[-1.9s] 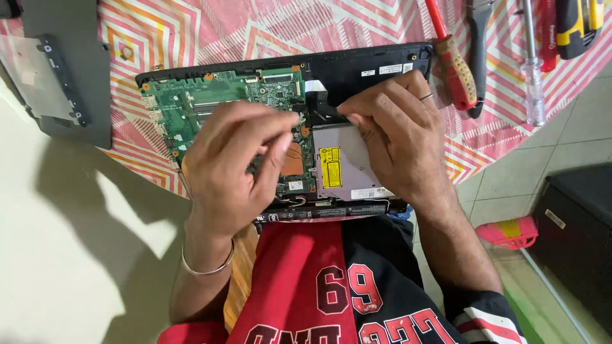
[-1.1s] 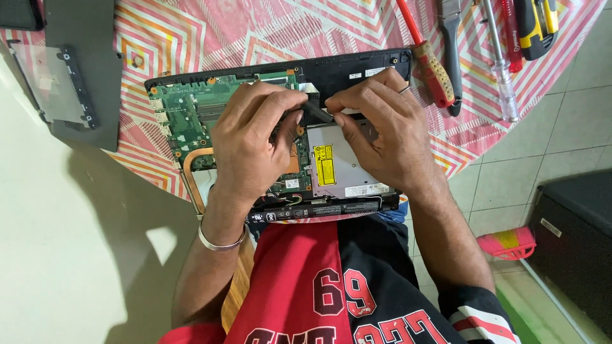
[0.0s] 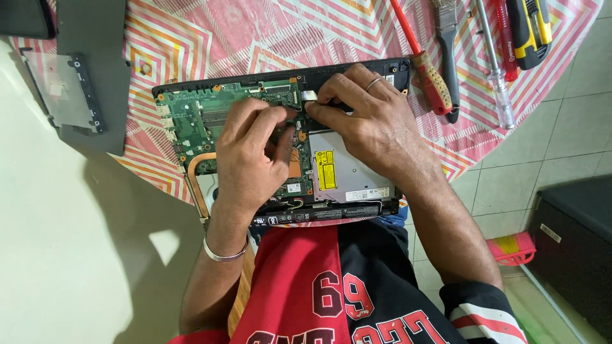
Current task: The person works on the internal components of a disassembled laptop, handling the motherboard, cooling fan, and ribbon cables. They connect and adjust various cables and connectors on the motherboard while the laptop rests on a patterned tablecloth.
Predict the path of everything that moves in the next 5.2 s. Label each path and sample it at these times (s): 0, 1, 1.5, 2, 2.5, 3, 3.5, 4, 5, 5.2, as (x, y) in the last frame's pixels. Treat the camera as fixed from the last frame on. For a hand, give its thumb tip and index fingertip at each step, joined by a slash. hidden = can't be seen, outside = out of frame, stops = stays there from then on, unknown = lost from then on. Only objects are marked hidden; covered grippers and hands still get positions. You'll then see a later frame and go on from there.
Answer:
black ribbon cable: (304, 114) (271, 147) (265, 139) (261, 139) (263, 139) (270, 141) (273, 139) (265, 142) stops
left hand: (290, 123)/(287, 117) (281, 164)/(264, 145) (256, 138)/(251, 136) (249, 141)/(244, 140) (250, 139)/(245, 142) (247, 141)/(242, 141) (250, 134)/(248, 141) (239, 137)/(244, 142) stops
right hand: (310, 115)/(310, 106) (289, 149)/(271, 129) (274, 141)/(275, 131) (277, 129)/(272, 134) (277, 132)/(271, 129) (285, 130)/(272, 117) (298, 120)/(285, 117) (277, 133)/(274, 134) (271, 132)/(268, 133) (279, 135)/(270, 137)

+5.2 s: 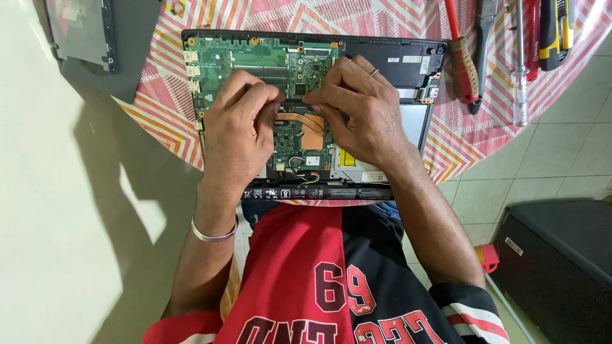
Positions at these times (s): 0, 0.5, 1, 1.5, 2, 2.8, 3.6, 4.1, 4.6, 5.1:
black ribbon cable: (294, 102) (297, 102) (296, 103) (295, 102) (296, 102) (300, 90) (297, 105) stops
left hand: (273, 97)/(275, 100) (276, 100)/(275, 104) (273, 97)/(272, 104) (277, 99)/(277, 99) (275, 101)/(272, 106) (262, 81)/(262, 83) (276, 102)/(274, 103) (278, 103)/(274, 101) (277, 103)/(274, 105) (276, 102)/(275, 108)
right hand: (315, 97)/(305, 98) (315, 90)/(308, 91) (316, 91)/(308, 94) (315, 94)/(309, 101) (313, 95)/(304, 93) (315, 87)/(311, 80) (311, 97)/(309, 93) (305, 100)/(304, 93) (316, 92)/(307, 96) (315, 93)/(307, 97)

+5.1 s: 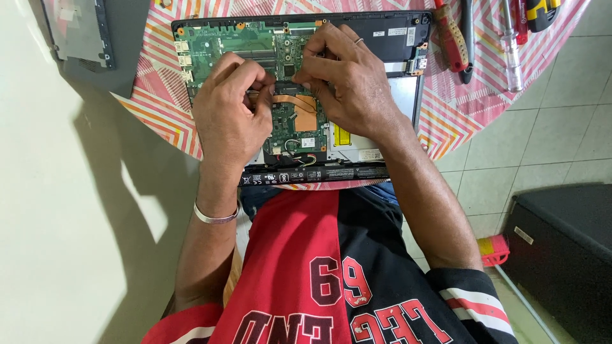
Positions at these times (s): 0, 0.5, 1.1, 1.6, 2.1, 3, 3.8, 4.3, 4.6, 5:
black ribbon cable: (287, 85) (286, 84) (285, 84) (282, 84) (305, 75) (311, 71) stops
left hand: (268, 85)/(266, 90) (268, 84)/(264, 90) (268, 81)/(266, 83) (256, 77)/(256, 79) (264, 87)/(275, 86) (286, 69)/(293, 75) (289, 67)/(296, 72) stops
right hand: (304, 72)/(297, 77) (301, 70)/(295, 76) (301, 68)/(295, 72) (301, 76)/(296, 77) (325, 56)/(303, 50) (480, 70)/(480, 59) (476, 66)/(474, 56) stops

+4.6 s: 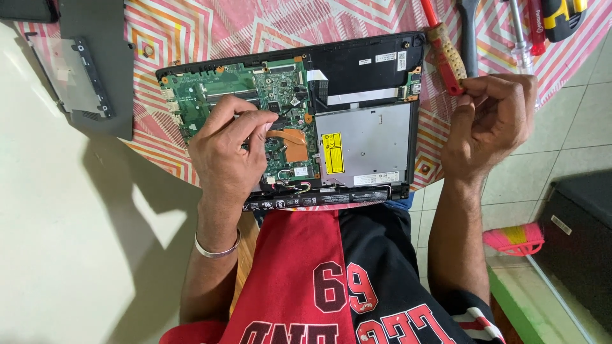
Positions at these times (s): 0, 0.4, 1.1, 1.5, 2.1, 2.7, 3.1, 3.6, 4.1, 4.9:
black ribbon cable: (290, 111) (289, 110) (287, 110) (283, 118) (308, 125) (306, 136) (307, 136) (307, 138) (301, 138) (267, 129)
left hand: (264, 111)/(274, 116) (265, 110)/(274, 116) (262, 111)/(272, 116) (276, 117)/(255, 123) (310, 136)/(305, 121) (302, 134)/(304, 126) (304, 126)/(300, 131) (303, 128)/(299, 133) (242, 133)/(252, 126) (254, 132)/(252, 130)
right hand: (473, 95)/(470, 85) (472, 95)/(469, 86) (471, 96)/(467, 86) (469, 101)/(468, 90) (392, 136)/(387, 124) (305, 154)/(309, 144) (310, 151)/(316, 142) (313, 155)/(311, 143) (315, 144)/(309, 133) (276, 123)/(277, 119)

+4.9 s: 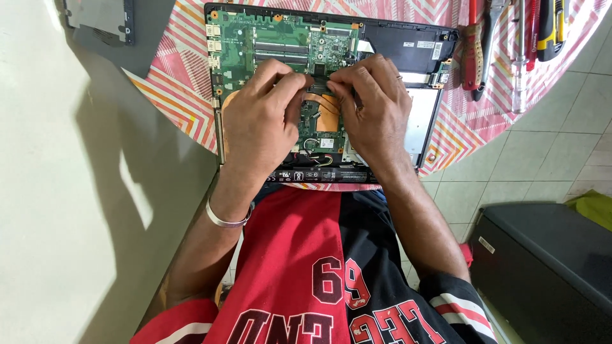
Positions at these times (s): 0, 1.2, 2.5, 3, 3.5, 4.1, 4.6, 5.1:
black ribbon cable: (319, 84) (325, 81) (332, 78) (341, 67) (350, 31) (340, 28) stops
left hand: (302, 87)/(304, 83) (312, 78)/(311, 71) (368, 273)/(390, 297) (385, 292)/(392, 315) (308, 14)/(312, 5) (335, 22)/(321, 20) (330, 29)/(319, 26) (322, 34)/(319, 32)
right hand: (333, 78)/(335, 74) (336, 78)/(335, 76) (344, 74)/(342, 71) (354, 66)/(352, 60) (362, 39)/(362, 34) (353, 39)/(351, 24) (360, 31)/(351, 21) (357, 32)/(350, 27)

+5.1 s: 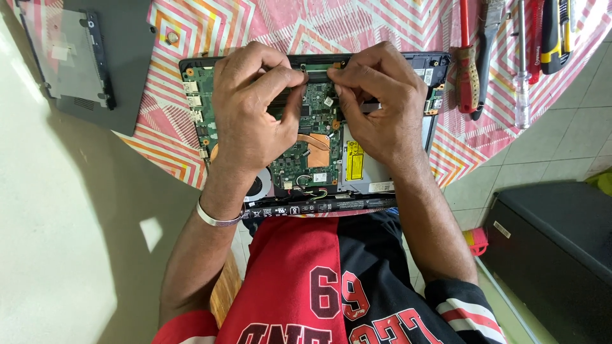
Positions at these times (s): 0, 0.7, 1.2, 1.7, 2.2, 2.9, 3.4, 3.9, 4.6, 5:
right hand: (339, 77)/(331, 74) (339, 80)/(339, 81) (338, 81)/(339, 78) (336, 77)/(337, 79) (336, 73)/(338, 76) (338, 75)/(339, 79) (328, 73)/(331, 69) (327, 74)/(334, 66) (332, 77)/(332, 70) (334, 73)/(333, 69)

